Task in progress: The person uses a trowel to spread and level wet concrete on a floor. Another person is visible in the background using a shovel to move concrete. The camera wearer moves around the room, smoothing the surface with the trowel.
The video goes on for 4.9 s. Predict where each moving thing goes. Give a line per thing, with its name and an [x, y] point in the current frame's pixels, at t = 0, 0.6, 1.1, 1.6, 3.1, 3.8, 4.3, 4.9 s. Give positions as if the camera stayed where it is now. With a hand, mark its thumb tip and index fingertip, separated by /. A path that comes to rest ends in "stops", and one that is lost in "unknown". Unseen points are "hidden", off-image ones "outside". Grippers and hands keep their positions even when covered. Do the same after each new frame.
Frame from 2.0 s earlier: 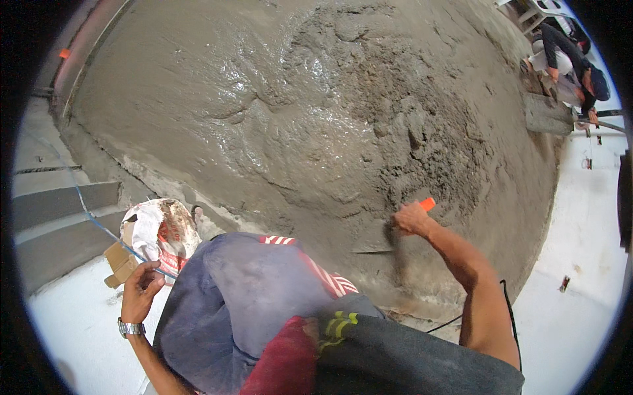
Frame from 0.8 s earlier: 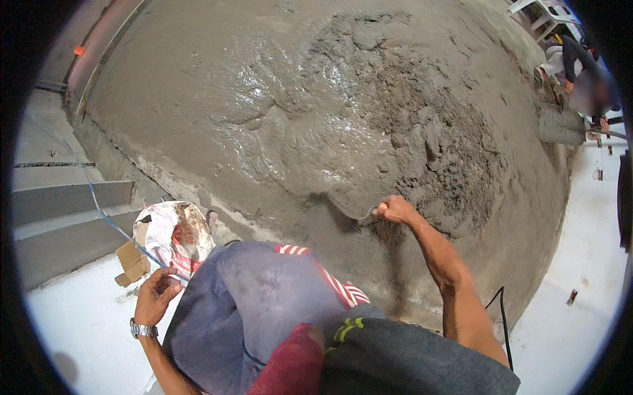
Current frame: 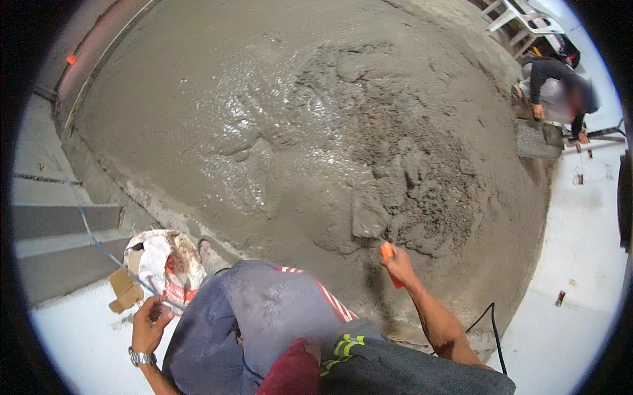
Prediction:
orange-handled trowel: [379, 237] [412, 210] [462, 236] [457, 232] [380, 155] [390, 209] [261, 124] [366, 153]
left hand: [173, 315]/[165, 301] [177, 309]/[167, 292] [176, 314]/[168, 301] [168, 316]/[162, 305] [177, 310]/[165, 292] [175, 313]/[162, 298] [176, 310]/[164, 292] [169, 308]/[155, 292]
right hand: [382, 260]/[387, 253] [406, 223]/[411, 221] [450, 242]/[452, 243] [446, 242]/[450, 236] [370, 171]/[381, 166] [386, 220]/[385, 220] [264, 143]/[267, 146] [357, 172]/[360, 169]

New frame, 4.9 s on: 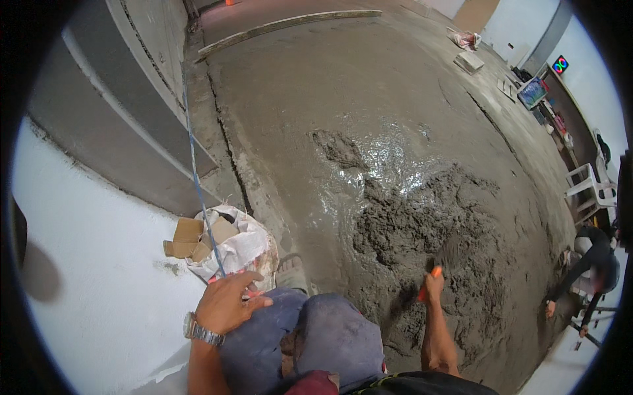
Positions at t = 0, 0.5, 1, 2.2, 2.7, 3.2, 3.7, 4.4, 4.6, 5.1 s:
orange-handled trowel: [441, 265] [369, 235] [271, 155] [352, 180] [392, 203] [369, 248] [298, 181] [459, 317] [427, 341] [389, 297]
right hand: [428, 275]/[430, 274] [363, 246]/[365, 246] [273, 164]/[277, 167] [347, 194]/[349, 194] [386, 222]/[389, 219] [364, 261]/[365, 261] [297, 198]/[300, 196] [447, 325]/[449, 326] [416, 346]/[416, 348] [381, 310]/[383, 309]

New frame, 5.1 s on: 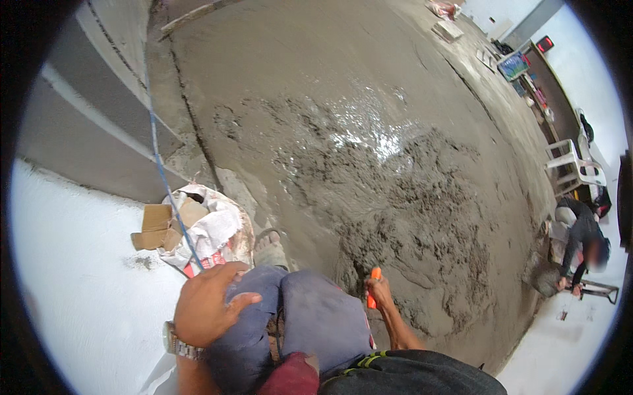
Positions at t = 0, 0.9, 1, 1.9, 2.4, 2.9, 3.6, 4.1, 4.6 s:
orange-handled trowel: [375, 268] [374, 173] [410, 235] [369, 302] [288, 184] [376, 180] [398, 219] [365, 118] [437, 278]
left hand: [260, 299]/[242, 270] [249, 294]/[229, 267] [253, 292]/[235, 266] [254, 298]/[236, 268] [253, 295]/[233, 268] [251, 293]/[231, 267] [262, 305]/[242, 274] [261, 301]/[240, 271] [254, 292]/[236, 267]
right hand: [368, 281]/[370, 281] [372, 202]/[375, 194] [404, 254]/[407, 250] [362, 320]/[364, 322] [291, 205]/[296, 201] [367, 210]/[374, 196] [386, 226]/[385, 226] [363, 133]/[369, 133] [421, 282]/[421, 284]

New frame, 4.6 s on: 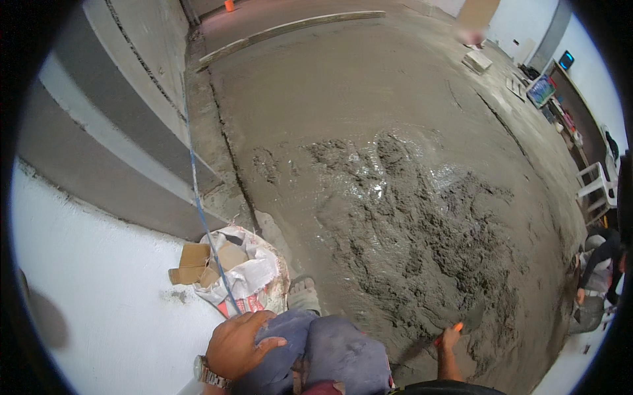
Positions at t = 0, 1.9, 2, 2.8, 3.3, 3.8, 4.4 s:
orange-handled trowel: [462, 323] [360, 210] [361, 195] [421, 331] [351, 260] [355, 213] [394, 357]
right hand: [446, 326]/[446, 329] [348, 217]/[346, 219] [345, 204]/[343, 207] [413, 343]/[414, 346] [345, 284]/[345, 287] [360, 249]/[366, 241] [393, 366]/[396, 368]

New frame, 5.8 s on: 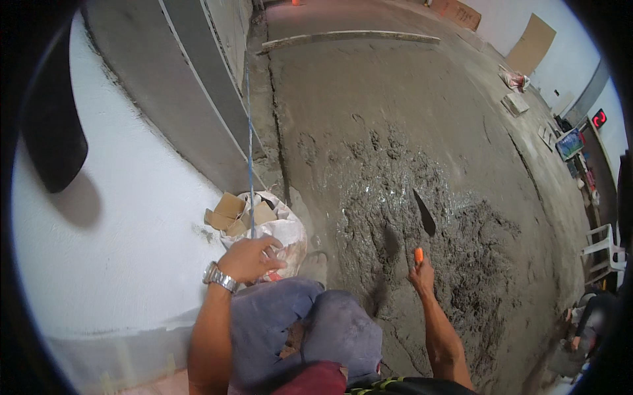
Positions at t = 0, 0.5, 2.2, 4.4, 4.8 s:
orange-handled trowel: [422, 237] [456, 265] [303, 185] outside outside
left hand: [287, 266]/[279, 248] [226, 177]/[212, 150] unknown
right hand: [416, 267]/[422, 262] [448, 284]/[453, 283] [306, 193]/[306, 199] [431, 394]/[429, 394] outside

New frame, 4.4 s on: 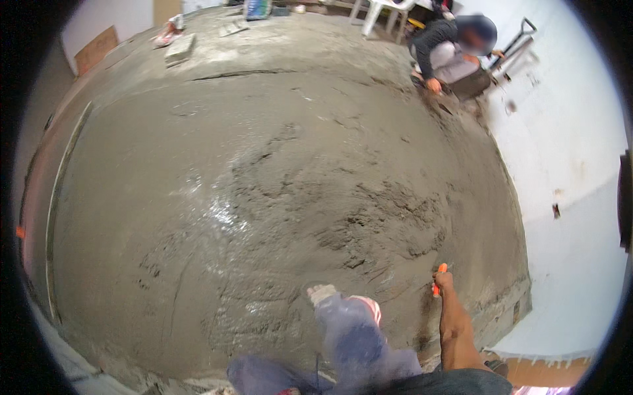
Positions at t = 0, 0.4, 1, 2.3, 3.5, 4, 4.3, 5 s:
orange-handled trowel: [447, 267] [447, 284] [392, 208] [313, 176] [265, 146] [309, 158] [332, 191] [186, 177]
right hand: [435, 275]/[435, 276] [438, 292]/[437, 295] [390, 225]/[394, 224] [311, 195]/[314, 196] [262, 162]/[265, 165] [307, 176]/[314, 178] [325, 204]/[328, 205] [189, 193]/[196, 191]

